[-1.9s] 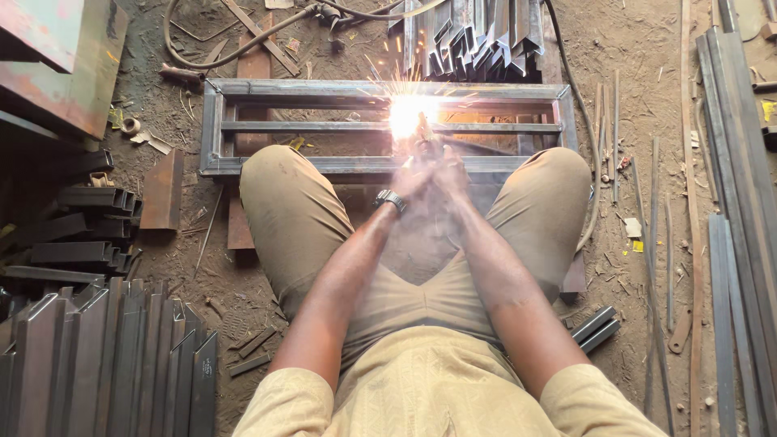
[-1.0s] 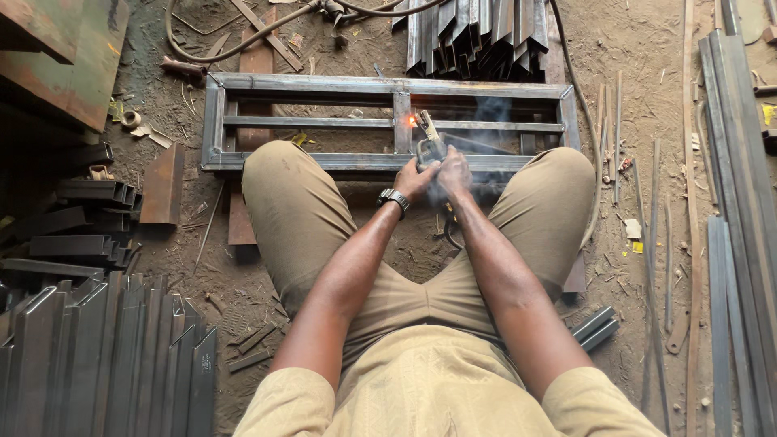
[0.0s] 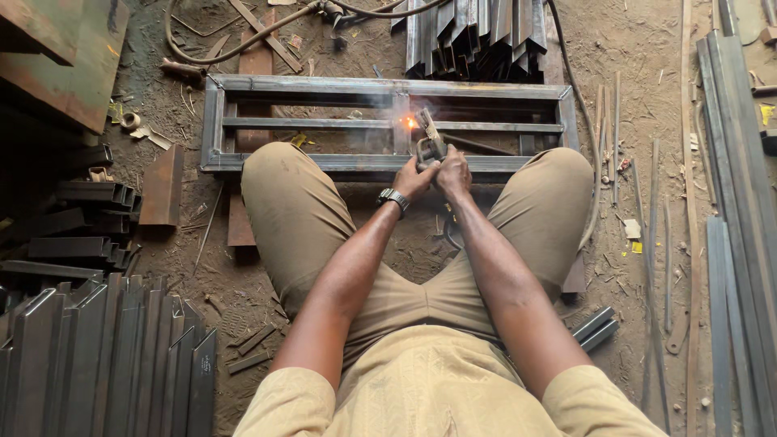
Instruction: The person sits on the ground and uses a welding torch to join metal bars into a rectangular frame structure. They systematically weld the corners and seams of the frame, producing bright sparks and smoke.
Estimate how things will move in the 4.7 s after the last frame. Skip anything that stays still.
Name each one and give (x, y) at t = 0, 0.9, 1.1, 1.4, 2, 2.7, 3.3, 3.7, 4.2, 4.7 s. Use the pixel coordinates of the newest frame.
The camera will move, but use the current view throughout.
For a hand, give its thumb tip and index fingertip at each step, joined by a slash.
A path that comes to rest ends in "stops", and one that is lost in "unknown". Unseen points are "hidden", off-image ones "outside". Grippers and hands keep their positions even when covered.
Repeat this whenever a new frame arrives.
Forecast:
right hand: (433, 159)/(451, 144) (436, 163)/(449, 148) (432, 162)/(446, 147) (427, 162)/(445, 152) (431, 163)/(443, 157) (441, 160)/(446, 147) (426, 163)/(443, 157) (423, 167)/(445, 157) (432, 159)/(450, 142) (436, 167)/(447, 163)

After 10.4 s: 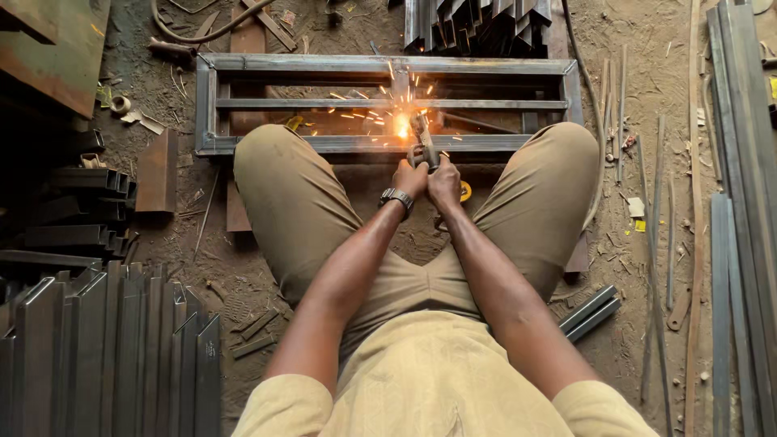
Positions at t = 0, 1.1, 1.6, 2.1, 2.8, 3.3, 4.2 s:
welding electrode holder: (424, 146) (424, 151) (424, 151) (425, 152) (427, 144) (426, 152) (438, 135)
left hand: (425, 165)/(411, 166) (424, 166)/(418, 173) (424, 166)/(416, 171) (425, 166)/(414, 170) (425, 161)/(416, 165) (424, 166)/(417, 175) (444, 150)/(434, 148)

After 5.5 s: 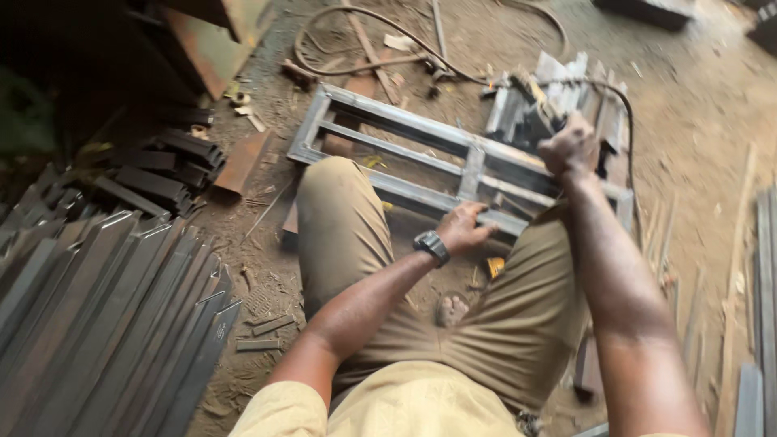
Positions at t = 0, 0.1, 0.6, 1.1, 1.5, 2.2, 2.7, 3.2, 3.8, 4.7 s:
welding electrode holder: (546, 113) (529, 100) (497, 113) (501, 93) (471, 90) (442, 99) (455, 101) (465, 90) (480, 81) (542, 82)
long thin welding rod: (270, 208) (270, 208) (270, 208) (286, 169) (280, 182) (339, 136) (366, 31) (353, 18) (364, 39) hidden
left hand: (497, 225)/(485, 204) (500, 217)/(486, 194) (445, 157)/(432, 128) (271, 184)/(264, 179) (259, 197)/(258, 194) (313, 128)/(317, 130) (330, 62)/(331, 65) (365, 17)/(361, 9) (396, 39)/(388, 34) (234, 36)/(264, 20)
right hand: (550, 137)/(564, 123) (529, 129)/(547, 121) (492, 133)/(518, 126) (492, 118)/(520, 111) (465, 116)/(492, 103) (437, 122)/(467, 111) (451, 126)/(477, 114) (455, 113)/(469, 104) (468, 105)/(473, 110) (542, 66)/(535, 73)

